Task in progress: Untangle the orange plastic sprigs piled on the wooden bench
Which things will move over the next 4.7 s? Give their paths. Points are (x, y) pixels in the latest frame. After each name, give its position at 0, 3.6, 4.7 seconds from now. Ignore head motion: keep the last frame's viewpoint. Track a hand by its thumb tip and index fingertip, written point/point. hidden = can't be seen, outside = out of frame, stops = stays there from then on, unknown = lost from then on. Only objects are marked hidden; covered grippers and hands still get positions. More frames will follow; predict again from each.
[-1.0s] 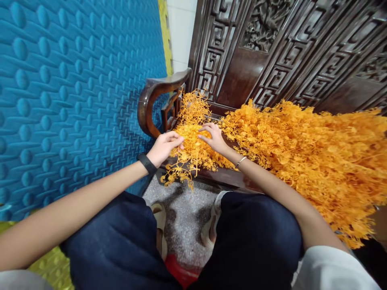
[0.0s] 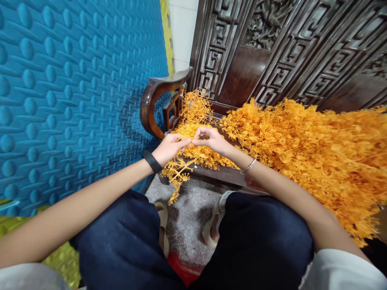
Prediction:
right hand: (190, 143)/(197, 140) (211, 244)/(207, 241) (188, 144)/(190, 142)

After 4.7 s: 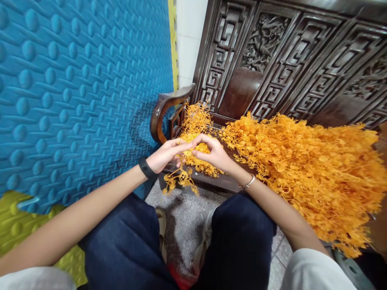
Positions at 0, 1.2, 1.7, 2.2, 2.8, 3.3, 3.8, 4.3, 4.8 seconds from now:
orange plastic sprig: (180, 172) (167, 175) (170, 175) (177, 173) (174, 173) (176, 173) (181, 181) (179, 176) (175, 175)
left hand: (195, 147)/(190, 151) (192, 152)/(188, 157) (187, 152)/(181, 157) (193, 147)/(186, 158) (186, 145)/(184, 157) (185, 142)/(183, 156) (186, 138)/(185, 147) (190, 134)/(189, 143) (193, 134)/(192, 142)
right hand: (192, 152)/(194, 150) (192, 145)/(195, 145) (216, 132)/(219, 131) (199, 140)/(199, 140) (185, 148)/(187, 153) (188, 141)/(188, 144) (191, 134)/(189, 140) (195, 129)/(193, 135) (196, 131)/(195, 135)

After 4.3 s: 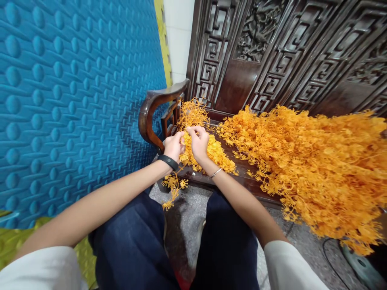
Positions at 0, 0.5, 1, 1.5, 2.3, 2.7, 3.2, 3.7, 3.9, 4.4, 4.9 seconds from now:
orange plastic sprig: (174, 179) (169, 178) (172, 178) (168, 174) (171, 170) (165, 174) (168, 177) (172, 176) (176, 176) (178, 174) (173, 167)
left hand: (183, 133)/(182, 142) (186, 133)/(186, 141) (189, 140)/(187, 146) (178, 134)/(178, 146) (177, 144)/(174, 145) (186, 159)/(179, 157) (185, 144)/(180, 147) (190, 156)/(186, 160) (190, 156)/(187, 157) (185, 146)/(183, 150) (183, 144)/(180, 142)
right hand: (189, 127)/(187, 133) (190, 129)/(190, 134) (210, 129)/(211, 126) (200, 139)/(198, 140) (175, 161)/(175, 155) (183, 146)/(183, 146) (194, 126)/(195, 131) (218, 129)/(220, 129) (210, 132)/(211, 131) (203, 129)/(203, 134) (176, 159)/(182, 154)

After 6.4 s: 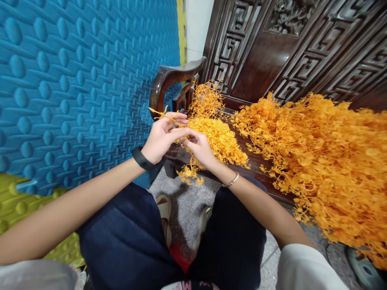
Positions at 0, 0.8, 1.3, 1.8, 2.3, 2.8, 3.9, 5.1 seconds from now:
orange plastic sprig: (187, 160) (179, 165) (186, 160) (191, 158) (187, 179) (184, 180) (211, 152) (191, 143)
left hand: (190, 131)/(187, 120) (192, 134)/(187, 142) (193, 127)/(190, 138) (190, 113)/(186, 126) (214, 154)/(204, 160) (209, 161)/(201, 165) (184, 106)/(199, 111) (187, 131)/(183, 133)
right hand: (178, 138)/(178, 136) (190, 128)/(191, 129) (198, 120)/(197, 121) (211, 108)/(212, 109) (224, 119)/(222, 117) (215, 123)/(212, 123) (205, 126)/(196, 131) (219, 119)/(201, 120)

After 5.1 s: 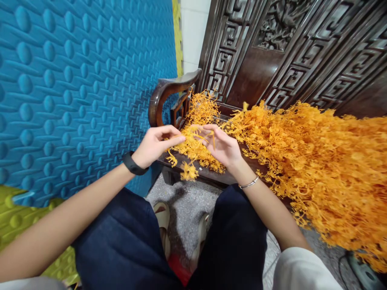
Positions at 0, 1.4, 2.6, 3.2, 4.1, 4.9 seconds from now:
orange plastic sprig: (189, 151) (161, 152) (180, 171) (188, 166) (190, 165) (194, 189)
left hand: (185, 139)/(181, 141) (172, 122)/(180, 127) (195, 149)/(193, 153) (198, 135)/(198, 139) (194, 130)/(195, 133) (203, 154)/(203, 165)
right hand: (214, 129)/(198, 129) (190, 157)/(174, 150) (194, 145)/(196, 134) (200, 129)/(205, 121) (201, 119)/(201, 117) (211, 124)/(213, 126)

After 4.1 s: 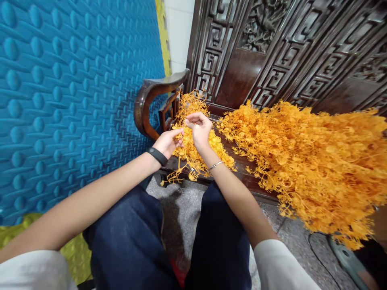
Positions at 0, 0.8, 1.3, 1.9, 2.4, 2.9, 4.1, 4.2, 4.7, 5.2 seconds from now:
orange plastic sprig: (180, 167) (185, 191) (162, 201) (164, 181) (167, 175) (153, 185) (163, 179) (162, 180) (163, 176) (170, 179)
left hand: (183, 131)/(183, 134) (192, 155)/(192, 167) (193, 155)/(186, 163) (183, 155)/(177, 159) (187, 147)/(182, 152) (185, 144)/(176, 151) (183, 161)/(180, 136) (184, 161)/(181, 140) (184, 139)/(178, 144) (185, 147)/(180, 154)
right hand: (189, 119)/(189, 118) (200, 125)/(202, 126) (202, 124)/(202, 124) (177, 157)/(177, 150) (180, 142)/(183, 142) (215, 116)/(215, 119) (179, 143)/(179, 143) (172, 155)/(174, 151) (182, 132)/(185, 134) (225, 114)/(223, 120)

